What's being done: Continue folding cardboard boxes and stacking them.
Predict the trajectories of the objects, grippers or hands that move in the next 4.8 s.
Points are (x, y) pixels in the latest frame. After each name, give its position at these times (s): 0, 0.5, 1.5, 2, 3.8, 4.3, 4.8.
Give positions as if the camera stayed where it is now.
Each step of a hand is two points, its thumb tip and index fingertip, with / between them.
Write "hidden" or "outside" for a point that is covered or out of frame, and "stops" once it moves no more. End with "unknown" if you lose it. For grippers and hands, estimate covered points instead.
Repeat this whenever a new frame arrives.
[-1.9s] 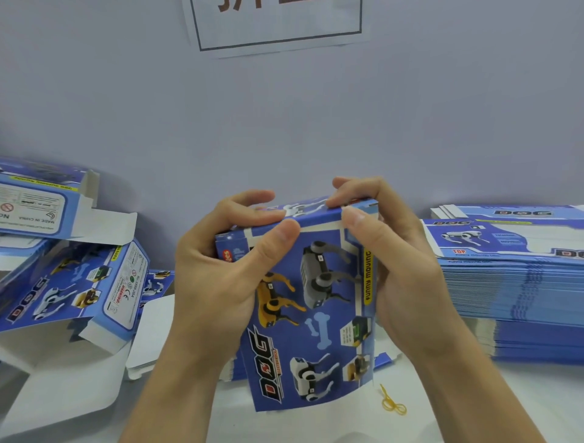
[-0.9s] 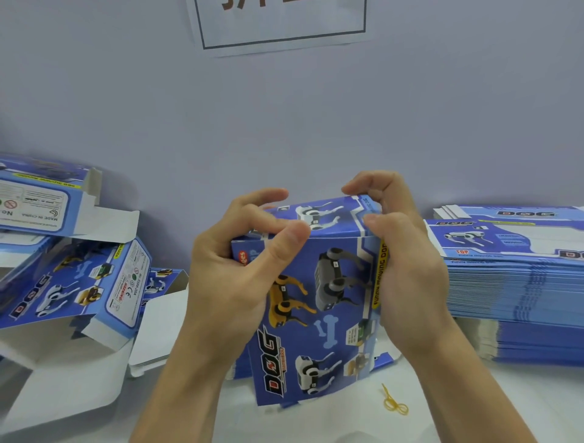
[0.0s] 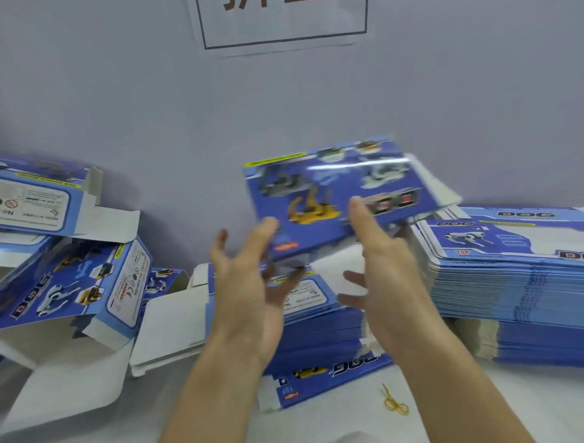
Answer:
blue robot dog cardboard box: (338, 199) (320, 258) (323, 304) (318, 312) hidden (355, 377) (366, 376)
left hand: (287, 221)/(243, 216) (295, 223)/(257, 208) (308, 233)/(256, 182) (286, 192)/(294, 220) unknown
right hand: (354, 197)/(354, 203) (345, 244)/(345, 211) (337, 228)/(364, 169) (351, 214)/(328, 188) unknown

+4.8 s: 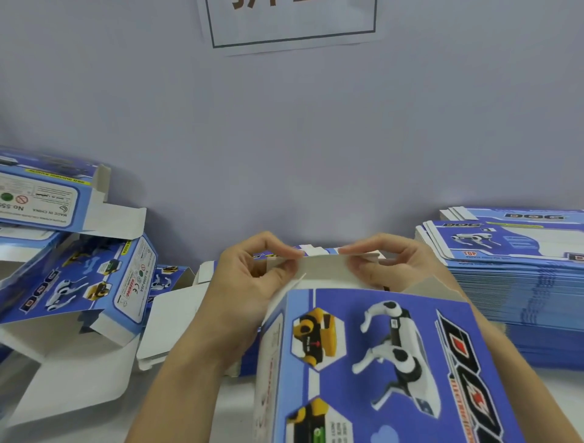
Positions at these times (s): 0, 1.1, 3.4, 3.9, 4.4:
blue robot dog cardboard box: (374, 375) (56, 126) stops
blue robot dog cardboard box: (178, 315) (273, 286) (296, 255) (258, 233) (301, 222)
left hand: (298, 258)/(300, 260) (328, 339)/(299, 278) (298, 245)/(288, 203) unknown
right hand: (347, 261)/(340, 257) (369, 266)/(352, 258) (345, 326)/(311, 195) (267, 312)/(278, 188) (344, 236)/(299, 189)

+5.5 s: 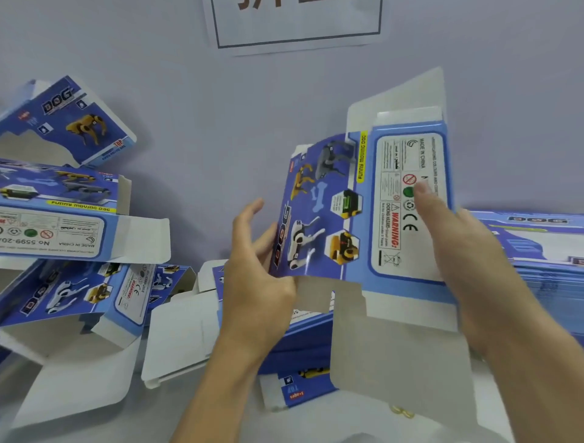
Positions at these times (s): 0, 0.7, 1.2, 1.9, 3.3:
blue robot dog cardboard box: (360, 219) (343, 223) (317, 218) (321, 257) (337, 302)
left hand: (324, 268)/(280, 196) (277, 197)/(297, 205) (266, 201)/(307, 205) (286, 184)/(286, 177) (271, 173)/(279, 161)
right hand: (406, 181)/(385, 195) (404, 235)/(373, 224) (382, 191)/(335, 212) (349, 235)/(363, 174) (373, 202)/(366, 157)

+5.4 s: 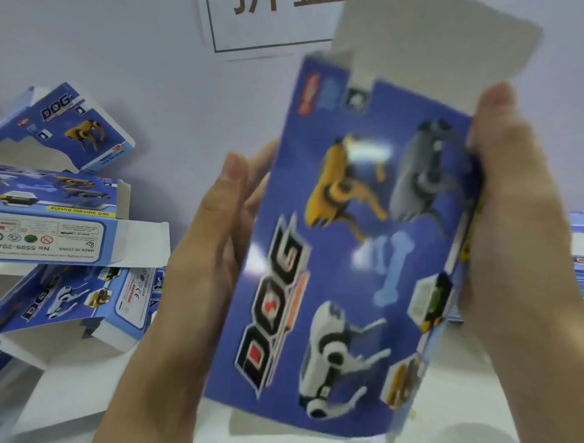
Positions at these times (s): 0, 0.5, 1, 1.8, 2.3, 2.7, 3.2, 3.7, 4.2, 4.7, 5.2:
blue robot dog cardboard box: hidden hidden (301, 375) (304, 372) (332, 317) (341, 286) (328, 303) (326, 313) (327, 305) (318, 306) (323, 306)

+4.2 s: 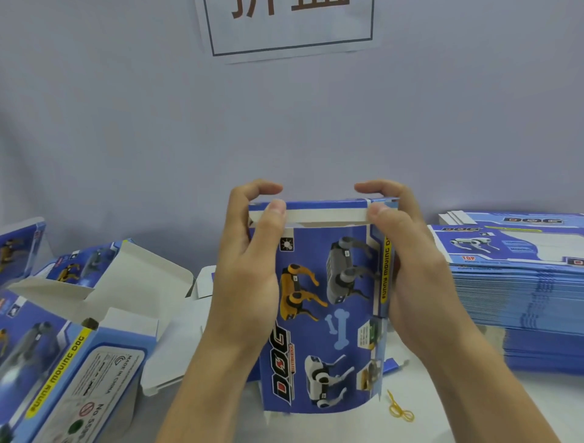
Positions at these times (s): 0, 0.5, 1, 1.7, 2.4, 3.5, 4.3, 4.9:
blue robot dog cardboard box: (324, 309) (315, 310) (320, 310) (320, 311) (319, 309) (331, 203) (338, 298) (328, 310)
left hand: (278, 200)/(285, 190) (265, 220)/(282, 218) (268, 226)/(292, 222) (292, 234)/(293, 216) (289, 229)/(298, 228) (273, 219)/(269, 233) (292, 227)/(283, 181) (309, 216)/(292, 225)
right hand: (356, 206)/(349, 195) (364, 227)/(353, 214) (378, 239)/(361, 228) (357, 230)/(351, 213) (365, 230)/(363, 232) (366, 204)/(349, 214) (357, 244)/(363, 181) (345, 215)/(338, 218)

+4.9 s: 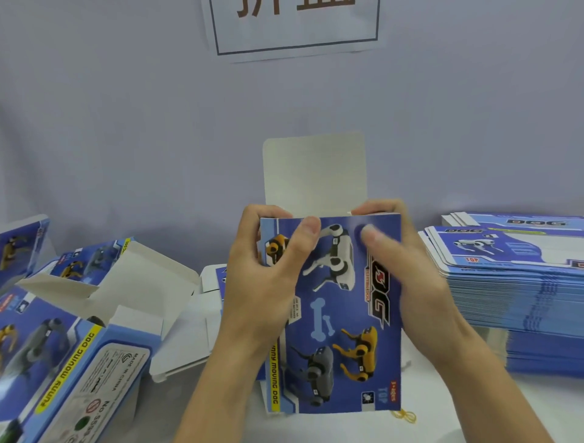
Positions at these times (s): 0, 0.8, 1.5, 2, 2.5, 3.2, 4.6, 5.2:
blue robot dog cardboard box: (333, 311) (333, 323) (328, 331) (371, 340) (407, 380) (382, 372) hidden hidden
blue robot dog cardboard box: (205, 311) (205, 311) (205, 311) (205, 311) (205, 311) (205, 311) (284, 288) (367, 226)
left hand: (316, 216)/(297, 224) (268, 227)/(280, 227) (265, 193)/(285, 197) (273, 242)/(286, 256) (300, 264)/(312, 272) (304, 277)/(308, 270) (307, 318)/(295, 296) (347, 270)/(366, 231)
right hand: (351, 215)/(343, 218) (372, 234)/(360, 236) (357, 236)/(348, 190) unknown

